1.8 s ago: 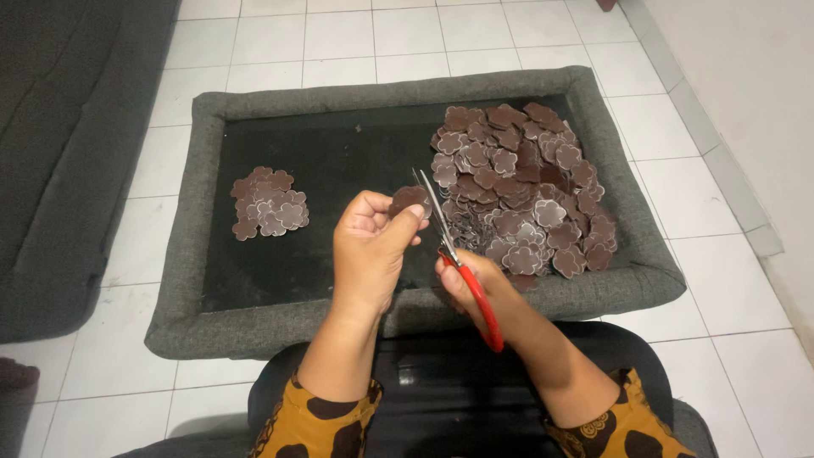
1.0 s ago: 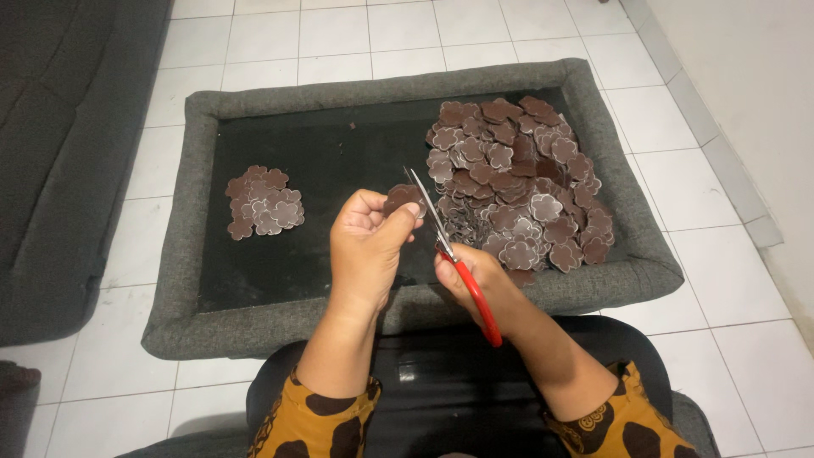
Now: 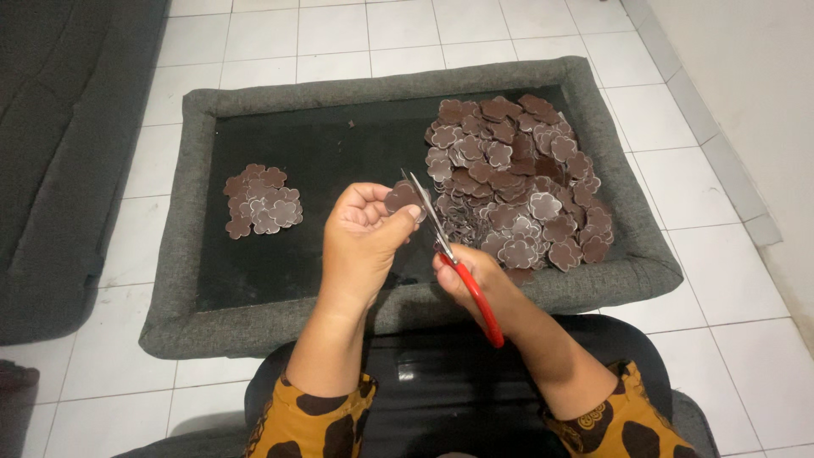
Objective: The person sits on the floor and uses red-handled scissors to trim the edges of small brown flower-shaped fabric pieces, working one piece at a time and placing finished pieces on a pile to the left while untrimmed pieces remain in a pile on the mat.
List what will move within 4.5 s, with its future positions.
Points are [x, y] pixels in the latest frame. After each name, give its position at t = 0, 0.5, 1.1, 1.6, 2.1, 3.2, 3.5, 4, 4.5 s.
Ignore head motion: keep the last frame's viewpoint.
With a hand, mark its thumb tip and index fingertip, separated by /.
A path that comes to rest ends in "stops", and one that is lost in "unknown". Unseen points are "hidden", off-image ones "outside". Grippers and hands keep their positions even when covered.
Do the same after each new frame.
brown flower-shaped fabric piece: [406, 200] [404, 202] [404, 211] [403, 209] [411, 212] [433, 220] [430, 221] [424, 221] [413, 219]
left hand: [413, 209]/[396, 195] [407, 210]/[388, 191] [408, 220]/[387, 196] [407, 218]/[383, 196] [417, 220]/[402, 206] [438, 227]/[424, 227] [434, 228]/[423, 228] [424, 218]/[428, 215] [417, 215]/[416, 214]
right hand: [436, 273]/[443, 280] [435, 272]/[443, 284] [435, 283]/[443, 284] [432, 283]/[445, 287] [437, 285]/[439, 280] [444, 269]/[428, 251] [447, 270]/[427, 255] [444, 270]/[449, 276] [439, 270]/[448, 282]

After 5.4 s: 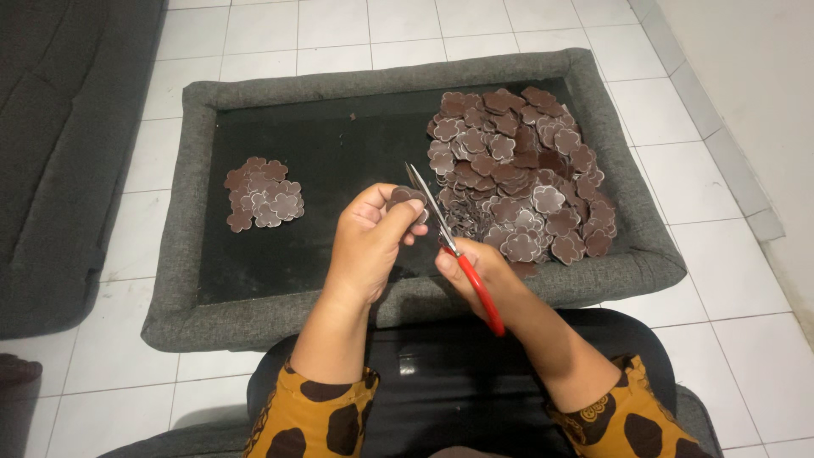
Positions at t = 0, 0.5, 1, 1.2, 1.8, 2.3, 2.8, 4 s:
left hand: [416, 203]/[416, 203] [413, 200]/[413, 197] [415, 204]/[414, 203] [418, 204]/[417, 203] [416, 204]/[415, 202] [415, 204]/[418, 204] [415, 204]/[416, 202] [411, 211]/[396, 193]

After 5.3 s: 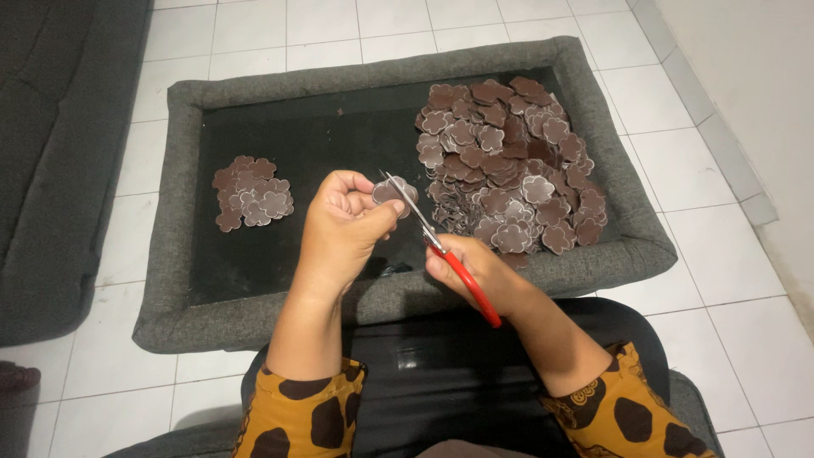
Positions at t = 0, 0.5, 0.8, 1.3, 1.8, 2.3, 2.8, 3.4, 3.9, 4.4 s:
red-handled scissors: [440, 247] [441, 248] [443, 245] [448, 245] [450, 246] [453, 252] [454, 252] [458, 248] stops
brown flower-shaped fabric piece: [394, 196] [402, 200] [403, 199] [411, 205] [416, 205] [414, 209] [412, 211] [428, 216] [432, 214] [424, 214]
left hand: [396, 205]/[374, 187] [406, 210]/[385, 193] [406, 205]/[391, 190] [416, 208]/[415, 206] [421, 210]/[418, 204] [417, 214]/[407, 199] [415, 216]/[401, 198] [432, 220]/[426, 221] [434, 217]/[424, 220] [424, 216]/[417, 219]
right hand: [425, 265]/[436, 273] [427, 268]/[437, 270] [429, 265]/[437, 267] [440, 267]/[433, 265] [439, 268]/[438, 261] [445, 281]/[444, 267] [441, 280]/[451, 270] [455, 275]/[437, 260] [444, 261]/[428, 244] [446, 264]/[437, 255]

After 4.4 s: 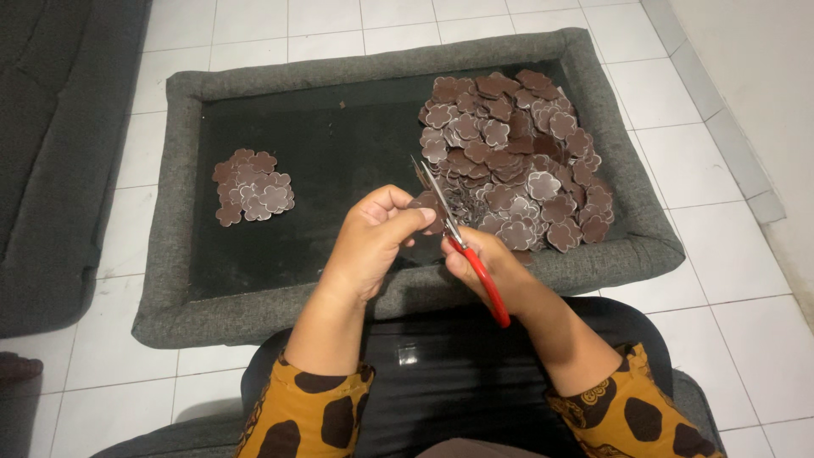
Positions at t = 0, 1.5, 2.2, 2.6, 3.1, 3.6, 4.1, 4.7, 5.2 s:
brown flower-shaped fabric piece: [427, 210] [410, 203] stops
left hand: [427, 212]/[420, 214] [411, 200]/[404, 200] [407, 196]/[402, 196] [413, 200]/[402, 197] [418, 202]/[407, 202] [417, 200]/[406, 198] [421, 205]/[409, 192] [418, 203]/[405, 186] [416, 207]/[402, 187]
right hand: [449, 261]/[440, 252] [441, 254]/[450, 265] stops

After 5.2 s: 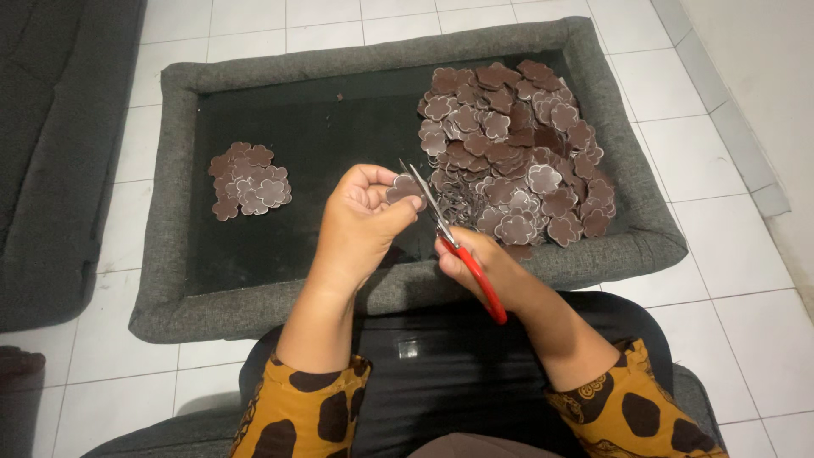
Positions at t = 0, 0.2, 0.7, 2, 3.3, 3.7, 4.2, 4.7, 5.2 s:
brown flower-shaped fabric piece: [406, 192] [405, 192] [406, 193] [410, 191] [413, 190] [417, 192] stops
right hand: [440, 262]/[450, 263] [439, 263]/[451, 263] [437, 268]/[451, 264] [438, 265]/[455, 264] [446, 260]/[457, 263] [454, 268]/[448, 262] [443, 263]/[451, 259] [451, 276]/[442, 257] [446, 277]/[447, 258]

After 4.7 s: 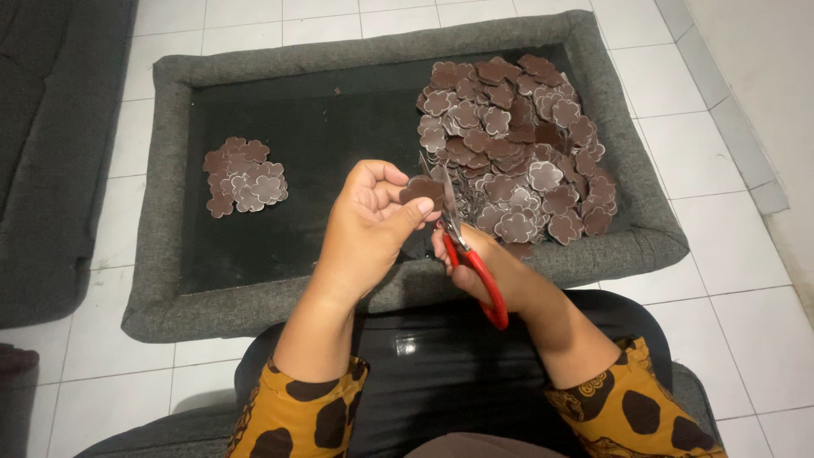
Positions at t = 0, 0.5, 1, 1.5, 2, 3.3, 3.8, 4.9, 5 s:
brown flower-shaped fabric piece: [422, 192] [416, 193] [415, 191] [409, 195] [407, 197] [419, 205] [433, 203] stops
left hand: [424, 203]/[407, 180] [420, 202]/[403, 179] [420, 199]/[400, 177] [414, 201]/[393, 177] [409, 205]/[387, 176] [420, 209]/[401, 183] [433, 209]/[417, 185] [436, 202]/[435, 197] [435, 203]/[434, 198]
right hand: [451, 274]/[441, 255] [445, 275]/[446, 256] [443, 264]/[456, 260] [442, 266]/[459, 266] [439, 269]/[459, 271] [448, 289]/[445, 264] [457, 277]/[441, 252] [461, 266]/[444, 256] [467, 266]/[445, 260]

